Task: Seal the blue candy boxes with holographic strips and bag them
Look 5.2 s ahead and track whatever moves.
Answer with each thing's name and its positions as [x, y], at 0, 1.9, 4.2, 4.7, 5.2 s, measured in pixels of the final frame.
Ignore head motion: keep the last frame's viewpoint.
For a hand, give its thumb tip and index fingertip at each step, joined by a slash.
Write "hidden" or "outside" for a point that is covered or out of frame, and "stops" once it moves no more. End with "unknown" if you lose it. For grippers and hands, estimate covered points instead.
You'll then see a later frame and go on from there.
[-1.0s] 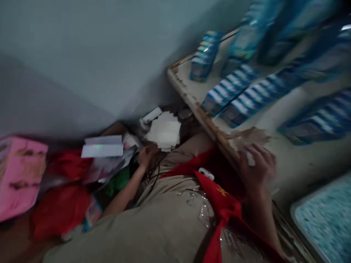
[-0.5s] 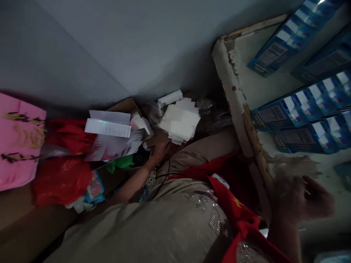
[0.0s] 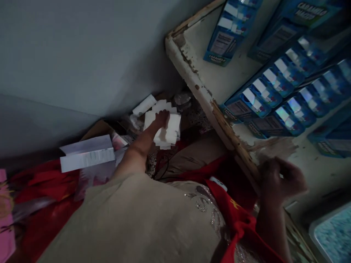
stack of clear plastic bags: [166, 128] [165, 126] [138, 128] outside outside
right hand: [270, 163]/[271, 158] [218, 142]/[216, 139] [146, 151]/[138, 142] outside outside

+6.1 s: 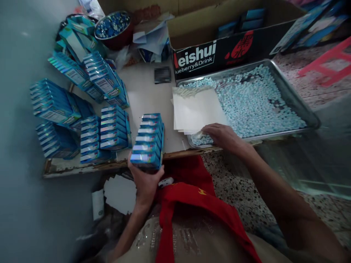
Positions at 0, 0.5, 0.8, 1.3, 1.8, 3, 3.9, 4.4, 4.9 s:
blue candy display box: [148, 142] [155, 158] [159, 169] [160, 164] stops
clear plastic bag: hidden [180, 93] [154, 110] [150, 108] [142, 108] [147, 114] [147, 117] [151, 119] [156, 116]
right hand: [209, 133]/[200, 128] [184, 98]/[188, 103] [149, 123]/[150, 123] [152, 130]/[151, 125] [166, 117]/[164, 117] [166, 133]/[170, 136] [165, 144]/[165, 146] [172, 154]/[170, 158] [176, 148]/[176, 150]

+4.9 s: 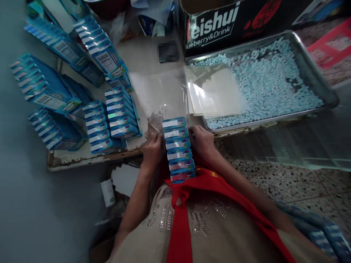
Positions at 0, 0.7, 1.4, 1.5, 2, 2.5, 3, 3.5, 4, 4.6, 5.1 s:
blue candy display box: [179, 149] [179, 149] [181, 150] [181, 149] [179, 150] [179, 150] [183, 150] [177, 138] [175, 130] [155, 103] [156, 75]
clear plastic bag: [166, 99] [172, 99] [169, 102] [169, 102] [172, 105] [171, 116] [180, 143] [176, 134] [175, 127] [155, 102] [156, 75]
left hand: [162, 140]/[162, 140] [164, 140]/[163, 133] [167, 144]/[155, 131] [167, 144]/[157, 133] [164, 139]/[159, 134] [167, 151]/[168, 152] [175, 182]/[173, 184] [183, 165]/[172, 146] [176, 159]/[171, 145] [158, 116]/[148, 109] [161, 115]/[148, 109]
right hand: [190, 132]/[189, 135] [192, 136]/[191, 140] [193, 137]/[192, 140] [194, 138]/[194, 140] [191, 140]/[190, 143] [194, 146]/[193, 152] [206, 176]/[209, 178] [194, 166]/[189, 139] [188, 158]/[187, 136] [158, 114]/[160, 98] [218, 121]/[212, 106]

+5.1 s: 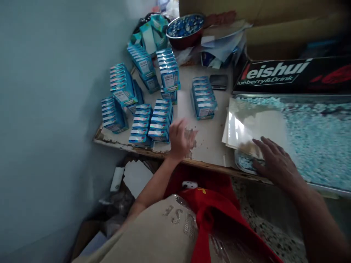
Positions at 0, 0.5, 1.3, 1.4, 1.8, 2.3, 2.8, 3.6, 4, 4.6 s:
blue candy display box: [161, 121] [165, 110] [183, 157] [183, 160] [185, 170] stops
clear plastic bag: hidden hidden [327, 114] [308, 99] [214, 105] [172, 116] [177, 115] [189, 121] [191, 117] [192, 123]
left hand: [197, 131]/[187, 121] [172, 131]/[150, 127] [193, 187]/[161, 164] unknown
right hand: [254, 158]/[251, 141] [259, 148]/[262, 153] [296, 129]/[312, 145] [277, 121]/[288, 131] [205, 122]/[204, 125] [178, 126]/[175, 127] [193, 131]/[194, 131] [201, 144]/[198, 144] [202, 134]/[200, 134] [201, 140]/[201, 143]

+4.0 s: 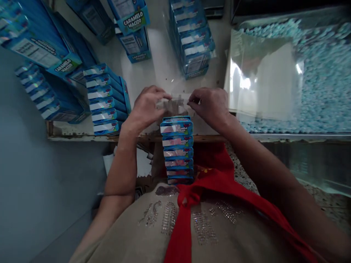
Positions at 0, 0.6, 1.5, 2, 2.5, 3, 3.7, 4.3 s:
blue candy display box: [178, 149] [178, 149] [178, 149] [178, 149] [178, 149] [178, 149] [182, 118] [176, 112]
clear plastic bag: [173, 79] [176, 89] [170, 94] [165, 89] [166, 81] [168, 94] [179, 111] [175, 107]
left hand: [165, 105]/[170, 98] [165, 111]/[165, 110] [156, 121]/[155, 126] [157, 135]/[157, 135] [157, 130]/[158, 133] [167, 151]/[166, 152] [180, 161]/[167, 154] [175, 146]/[168, 132]
right hand: [191, 102]/[188, 103] [191, 111]/[190, 113] [200, 123]/[196, 125] [199, 132]/[196, 130] [196, 127]/[190, 126] [196, 148]/[193, 150] [196, 154]/[201, 132] [189, 145]/[186, 137]

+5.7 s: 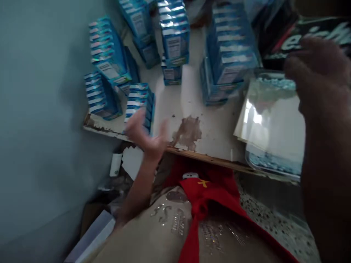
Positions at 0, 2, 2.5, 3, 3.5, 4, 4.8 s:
blue candy display box: [140, 106] [177, 163] [176, 160] stops
clear plastic bag: hidden [219, 77] [172, 93] [174, 101] [174, 105] [176, 97] [180, 107]
left hand: [168, 119]/[141, 105] [167, 191]/[171, 161] [167, 119]/[166, 119] [167, 116]/[165, 116] [168, 130]/[167, 132] [173, 116]/[172, 115] [169, 126]/[172, 127]
right hand: [280, 71]/[282, 58] [189, 103]/[196, 103] [168, 115]/[169, 112] [176, 123]/[174, 120] [188, 130]/[186, 129] [188, 116]/[187, 119] unknown

